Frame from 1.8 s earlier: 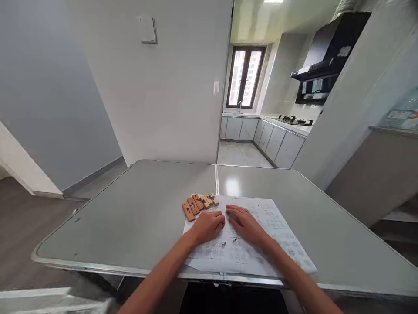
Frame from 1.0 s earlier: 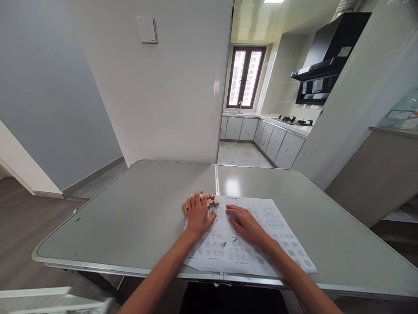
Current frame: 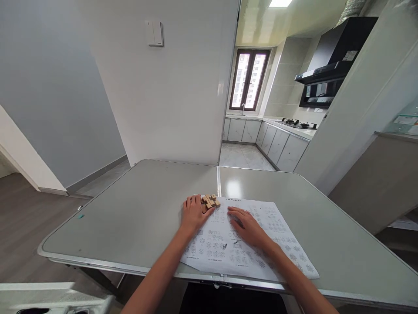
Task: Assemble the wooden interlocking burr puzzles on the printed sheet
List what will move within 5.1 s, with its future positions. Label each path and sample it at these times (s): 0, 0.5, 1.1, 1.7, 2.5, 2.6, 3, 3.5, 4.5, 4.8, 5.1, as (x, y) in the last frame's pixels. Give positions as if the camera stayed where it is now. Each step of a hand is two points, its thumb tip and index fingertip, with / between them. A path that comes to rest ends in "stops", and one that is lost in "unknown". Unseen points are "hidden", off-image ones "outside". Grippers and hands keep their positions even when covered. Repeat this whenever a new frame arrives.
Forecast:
brown slotted wooden plank: hidden hidden hidden hidden hidden hidden hidden hidden (213, 226) (216, 211) (215, 203)
brown slotted wooden plank: hidden hidden hidden (217, 222) (225, 229) (225, 229) (225, 229) (232, 226) (235, 225) (235, 219) (237, 215)
left hand: (213, 207)/(204, 199) (212, 207)/(201, 199) (215, 211)/(204, 202) (225, 222)/(218, 208) (216, 210)/(219, 208) (211, 211)/(217, 208) (210, 212)/(214, 207) (218, 213)/(222, 211) (215, 201)/(213, 212) (209, 194)/(210, 204) (210, 195)/(216, 198)
right hand: (233, 221)/(226, 215) (233, 221)/(226, 215) (233, 220)/(226, 215) (233, 220)/(226, 214) (230, 222)/(226, 213) (228, 224)/(225, 214) (225, 245)/(223, 215) (228, 234)/(225, 214) (226, 230)/(236, 228) (230, 217)/(236, 224) (235, 212)/(236, 219)

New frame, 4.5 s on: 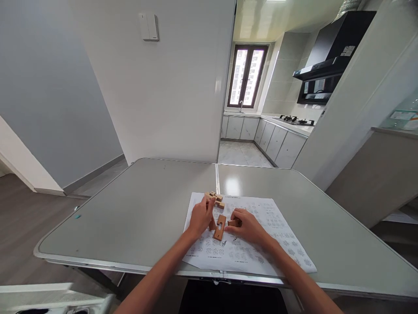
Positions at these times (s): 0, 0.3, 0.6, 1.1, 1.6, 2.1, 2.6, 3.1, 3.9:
brown slotted wooden plank: (212, 223) (215, 208) (214, 201) (219, 201) (225, 206) (226, 207) (227, 208) (221, 201) (223, 204)
brown slotted wooden plank: (234, 222) (233, 216) (235, 212) (230, 208) (230, 212) (230, 213) (229, 213) (226, 209) (228, 210)
left hand: (213, 198)/(212, 209) (208, 192)/(209, 202) (209, 193)/(215, 196) (222, 207)/(224, 198) (226, 216)/(229, 202) (225, 218)/(231, 201) (227, 217)/(233, 202) (219, 210)/(223, 197) (224, 213)/(230, 198)
right hand: (225, 227)/(235, 225) (229, 215)/(235, 221) (234, 209)/(235, 216) (234, 209)/(228, 208) (231, 212)/(233, 219) (231, 212)/(234, 220) stops

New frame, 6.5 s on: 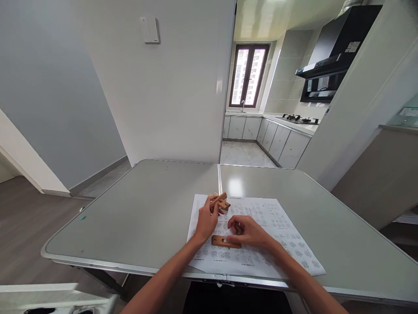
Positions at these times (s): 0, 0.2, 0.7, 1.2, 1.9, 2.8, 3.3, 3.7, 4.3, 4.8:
brown slotted wooden plank: (220, 199) (215, 198) (218, 201) (221, 202) (222, 206) (236, 213) (235, 210) (234, 212) (233, 216) (231, 217)
brown slotted wooden plank: (226, 242) (226, 241) (224, 240) (224, 236) (229, 231) (234, 228) (236, 229) (236, 229) stops
brown slotted wooden plank: (224, 205) (220, 197) (225, 200) (227, 203) (227, 211) (240, 211) (239, 208) (239, 210) (238, 213) (236, 214)
left hand: (219, 202)/(220, 197) (217, 198)/(216, 197) (221, 200)/(220, 204) (222, 201)/(223, 204) (223, 203)/(222, 209) (232, 218)/(235, 218) (243, 242)/(245, 214) (241, 243)/(241, 212) (238, 237)/(237, 209) (239, 235)/(235, 207)
right hand: (227, 238)/(231, 231) (227, 240)/(232, 233) (229, 245)/(230, 237) (228, 242)/(230, 235) (234, 229)/(236, 233) (245, 203)/(244, 212) (244, 204)/(242, 212) (244, 206)/(242, 213) (241, 209)/(238, 215) (240, 211)/(235, 208)

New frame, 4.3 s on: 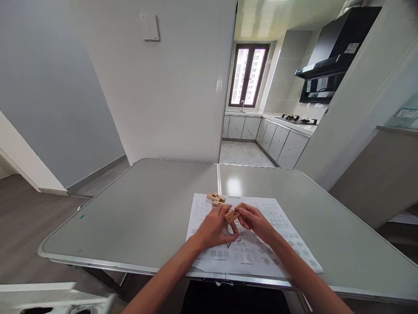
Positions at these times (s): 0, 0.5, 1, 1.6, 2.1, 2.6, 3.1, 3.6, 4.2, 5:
brown slotted wooden plank: (231, 215) (230, 216) (229, 215) (229, 215) (232, 214) (230, 217) (233, 207) (254, 196) (267, 198) (266, 200)
brown slotted wooden plank: (234, 226) (234, 226) (234, 226) (235, 225) (235, 226) (234, 225) (233, 210) (253, 198) (266, 200) (266, 201)
brown slotted wooden plank: (236, 213) (235, 214) (235, 213) (234, 213) (235, 213) (233, 215) (233, 208) (253, 197) (266, 199) (267, 200)
left hand: (236, 237)/(236, 209) (237, 235)/(234, 207) (238, 236)/(231, 201) (237, 234)/(231, 201) (236, 235)/(231, 202) (234, 232)/(230, 203) (234, 221)/(226, 198) (227, 216)/(225, 200) (222, 214)/(219, 199) (223, 215)/(224, 198)
right hand: (240, 208)/(237, 214) (239, 211)/(234, 208) (239, 209)/(233, 209) (236, 211)/(231, 211) (237, 209)/(231, 212) (236, 209)/(231, 215) (243, 204)/(241, 205) (256, 200)/(255, 201) (254, 200)/(258, 194) (238, 215)/(233, 212)

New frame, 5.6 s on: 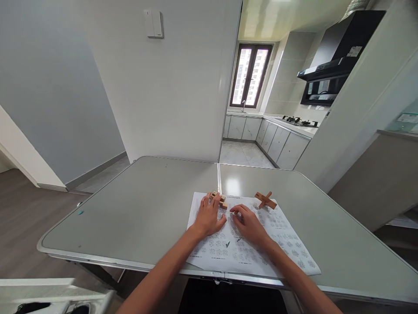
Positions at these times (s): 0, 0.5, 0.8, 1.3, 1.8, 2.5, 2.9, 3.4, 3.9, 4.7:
pale notched wooden block: (212, 195) (216, 201) (218, 204) (222, 210) (225, 211) (233, 207) (232, 208) (231, 211) (226, 204) (219, 194)
pale notched wooden block: (223, 206) (222, 206) (222, 206) (225, 214) (230, 213) (237, 211) (238, 209) (239, 209) (234, 210) (227, 212)
pale notched wooden block: (221, 199) (224, 202) (224, 202) hidden hidden hidden hidden hidden hidden (219, 214)
left hand: (223, 215)/(225, 197) (223, 215)/(225, 196) (224, 215)/(222, 195) (227, 220)/(230, 204) (226, 221)/(229, 203) (228, 222)/(233, 212) (228, 222)/(234, 210) (229, 223)/(235, 213) (230, 214)/(232, 214) (218, 197)/(219, 197)
right hand: (235, 216)/(230, 214) (234, 216)/(230, 212) (235, 217)/(229, 211) (232, 220)/(225, 209) (234, 217)/(232, 214) (243, 202)/(239, 206) (244, 202)/(240, 204) (243, 202)/(241, 203) (238, 208)/(233, 207) (233, 214)/(229, 211)

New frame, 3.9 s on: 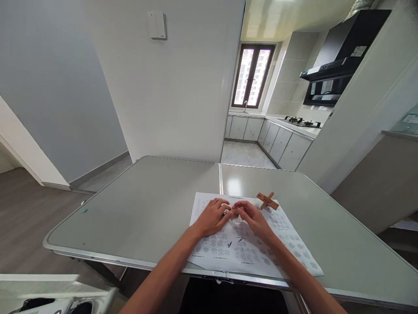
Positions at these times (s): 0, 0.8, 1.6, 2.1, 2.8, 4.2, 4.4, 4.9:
pale notched wooden block: (227, 204) (220, 194) (227, 203) (227, 206) (226, 208) (213, 195) stops
pale notched wooden block: (235, 211) (228, 212) (232, 204) (233, 207) (231, 209) (214, 197) stops
left hand: (231, 214)/(234, 214) (219, 197)/(221, 197) (229, 209)/(230, 199) (231, 214)/(234, 209) (232, 210)/(232, 208) (223, 201)/(215, 192) stops
right hand: (239, 208)/(235, 207) (234, 214)/(231, 211) (234, 211)/(234, 207) (240, 206)/(236, 206) (238, 209)/(233, 209) (231, 216)/(226, 208) (228, 222)/(222, 211) (228, 226)/(220, 221)

